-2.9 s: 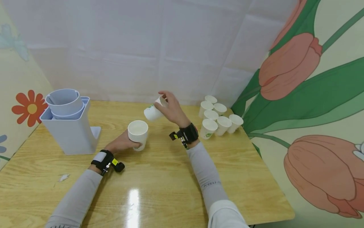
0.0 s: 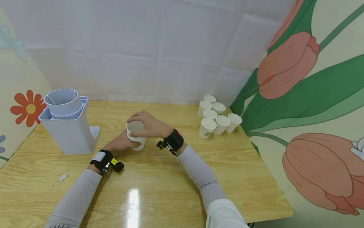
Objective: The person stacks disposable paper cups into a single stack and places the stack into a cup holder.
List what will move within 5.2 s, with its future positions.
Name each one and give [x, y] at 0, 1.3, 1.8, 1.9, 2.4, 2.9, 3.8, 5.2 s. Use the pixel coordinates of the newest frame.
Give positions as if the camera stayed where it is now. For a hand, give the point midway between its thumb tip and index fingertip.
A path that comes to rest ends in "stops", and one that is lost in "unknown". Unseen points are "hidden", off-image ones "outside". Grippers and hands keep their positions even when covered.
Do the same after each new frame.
white paper cup with green logo: [207, 128] [207, 128] [207, 128] [207, 128] [206, 128] [200, 125] [193, 126] [148, 115]
right hand: [135, 129] [173, 108] [203, 115] [206, 118] [211, 125] [209, 122] [198, 122] [157, 106]

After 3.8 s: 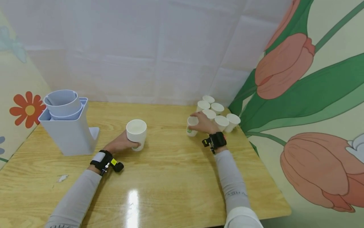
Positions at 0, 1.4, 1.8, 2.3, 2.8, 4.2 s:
white paper cup with green logo: [192, 126] [148, 115] [144, 117] [139, 123] [135, 130] [137, 129]
right hand: [197, 122] [156, 107] [152, 109] [142, 116] [134, 126] [168, 107]

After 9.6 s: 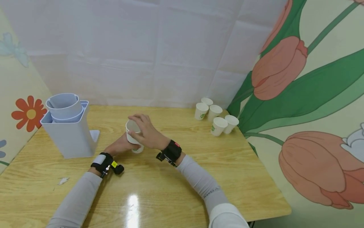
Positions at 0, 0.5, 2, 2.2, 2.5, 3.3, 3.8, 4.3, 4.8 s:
white paper cup with green logo: [218, 127] [218, 127] hidden hidden hidden [189, 120] [164, 107] [148, 112] [142, 117]

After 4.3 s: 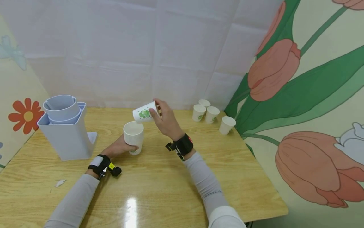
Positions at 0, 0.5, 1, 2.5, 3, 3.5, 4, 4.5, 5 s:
white paper cup with green logo: [145, 113] [140, 118] [135, 124] [133, 130] stops
white paper cup with green logo: [198, 113] [198, 113] [198, 113] [198, 113] [198, 113] [197, 112] [196, 111] [189, 116] [184, 119]
right hand: [159, 104] [151, 109] [142, 117] [135, 123] [171, 104] [197, 102] [200, 108] [195, 110] [189, 113]

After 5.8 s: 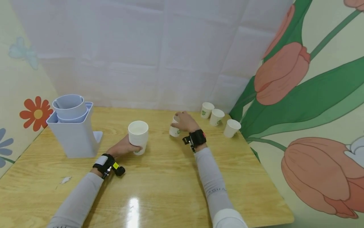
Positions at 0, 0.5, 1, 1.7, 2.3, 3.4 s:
white paper cup with green logo: [176, 127] [160, 113] [150, 116] [139, 124] [135, 131] [138, 129]
right hand: [180, 119] [169, 105] [159, 106] [142, 121] [137, 129] [211, 104]

